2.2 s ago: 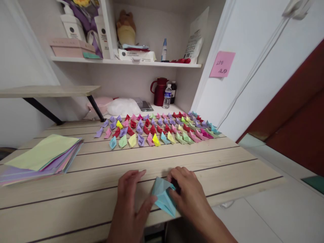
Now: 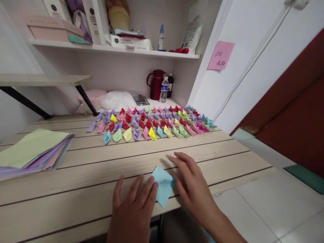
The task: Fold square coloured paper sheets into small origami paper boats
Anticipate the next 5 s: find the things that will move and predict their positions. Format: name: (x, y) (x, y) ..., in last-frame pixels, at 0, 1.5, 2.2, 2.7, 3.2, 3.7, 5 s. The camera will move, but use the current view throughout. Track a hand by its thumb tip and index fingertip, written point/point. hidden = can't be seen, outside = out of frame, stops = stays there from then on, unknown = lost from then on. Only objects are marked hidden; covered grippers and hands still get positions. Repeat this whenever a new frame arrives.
light blue origami paper: (163, 186) (160, 186) (158, 187) (198, 213) (179, 200) (152, 185) (155, 199)
left hand: (141, 203)/(160, 186) (151, 204)/(158, 189) (135, 212)/(146, 190) unknown
right hand: (175, 176)/(166, 159) (166, 198)/(161, 180) (173, 196)/(160, 180) (181, 216)/(179, 213) (175, 225)/(163, 212) (180, 225)/(173, 192) (168, 209)/(161, 206)

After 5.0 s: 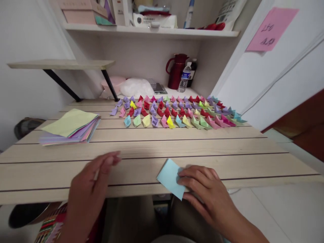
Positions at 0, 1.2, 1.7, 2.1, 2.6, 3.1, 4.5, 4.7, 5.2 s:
light blue origami paper: (172, 178) (168, 174) (168, 173) (167, 171) (172, 176) (170, 172) (169, 184) (168, 184) (169, 178)
left hand: (115, 164)/(120, 158) (117, 163)/(117, 167) (118, 163)/(117, 165) (124, 171)/(126, 161) (157, 184)/(166, 165) (148, 182)/(165, 163) (161, 187)/(166, 172) (158, 190)/(165, 184) (158, 178)/(157, 181)
right hand: (184, 189)/(177, 185) (183, 194)/(175, 182) (183, 195)/(175, 181) (185, 197)/(172, 178) (202, 203)/(186, 174) (176, 211)/(175, 187) (182, 190)/(175, 182) (181, 189)/(176, 187) (176, 177)/(179, 182)

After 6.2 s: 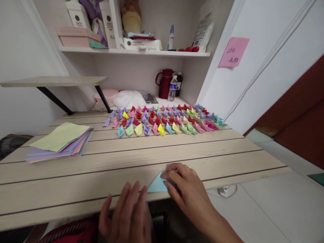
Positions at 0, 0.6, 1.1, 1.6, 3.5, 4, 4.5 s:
light blue origami paper: (158, 184) (165, 182) (161, 180) (163, 183) (161, 207) (169, 222) (167, 228)
left hand: (141, 202)/(148, 190) (151, 208)/(168, 187) (153, 208)/(168, 187) (153, 206)/(166, 186) unknown
right hand: (169, 183)/(162, 179) (196, 183)/(184, 174) (182, 205)/(167, 188) (185, 204)/(171, 189) (169, 239)/(161, 213) (173, 210)/(173, 223) (172, 218)/(172, 229)

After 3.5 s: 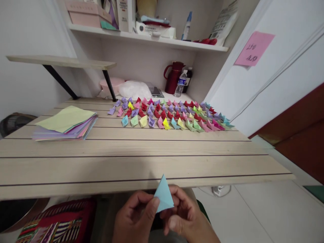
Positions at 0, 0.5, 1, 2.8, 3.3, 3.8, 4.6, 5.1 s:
light blue origami paper: (164, 196) (170, 210) (168, 215) (152, 167) (158, 173) (165, 176) (164, 170) (165, 171)
right hand: (171, 225)/(162, 201) (174, 200)/(173, 211) (173, 206)/(172, 217) (164, 183)/(162, 165) (174, 179)/(163, 162) (174, 177)/(170, 176) (173, 170)/(166, 169) (174, 170)/(167, 169)

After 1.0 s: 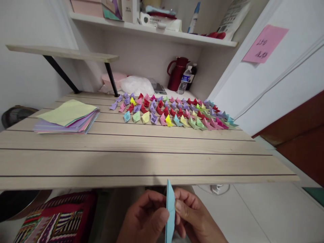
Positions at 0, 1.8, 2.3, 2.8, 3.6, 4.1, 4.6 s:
light blue origami paper: (170, 211) (155, 163) (161, 169) (168, 172) (166, 167) stops
left hand: (169, 210)/(172, 211) (154, 164)/(152, 163) (158, 171)/(159, 172) (155, 174)/(162, 169) (149, 167)/(162, 156) (151, 165)/(166, 156) (154, 165)/(162, 155)
right hand: (175, 202)/(173, 213) (167, 179)/(165, 161) (177, 175)/(166, 158) (177, 174)/(173, 172) (176, 167)/(169, 166) (176, 167)/(169, 165) (174, 167)/(164, 165)

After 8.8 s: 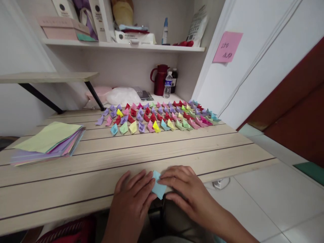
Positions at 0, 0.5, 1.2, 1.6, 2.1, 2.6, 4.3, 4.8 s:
light blue origami paper: (159, 185) (159, 184) (159, 183) (157, 182) (156, 182) (159, 181) (174, 196) (155, 185)
left hand: (151, 192)/(157, 182) (153, 190)/(158, 182) (150, 183)/(155, 184) (147, 179)/(147, 182) (143, 180)/(147, 172) (140, 198)/(154, 179) unknown
right hand: (166, 194)/(157, 182) (166, 185)/(159, 183) (163, 176)/(164, 180) (160, 174)/(163, 178) (159, 173)/(164, 176) (179, 171)/(170, 161) (174, 203)/(167, 204) (180, 198)/(172, 186)

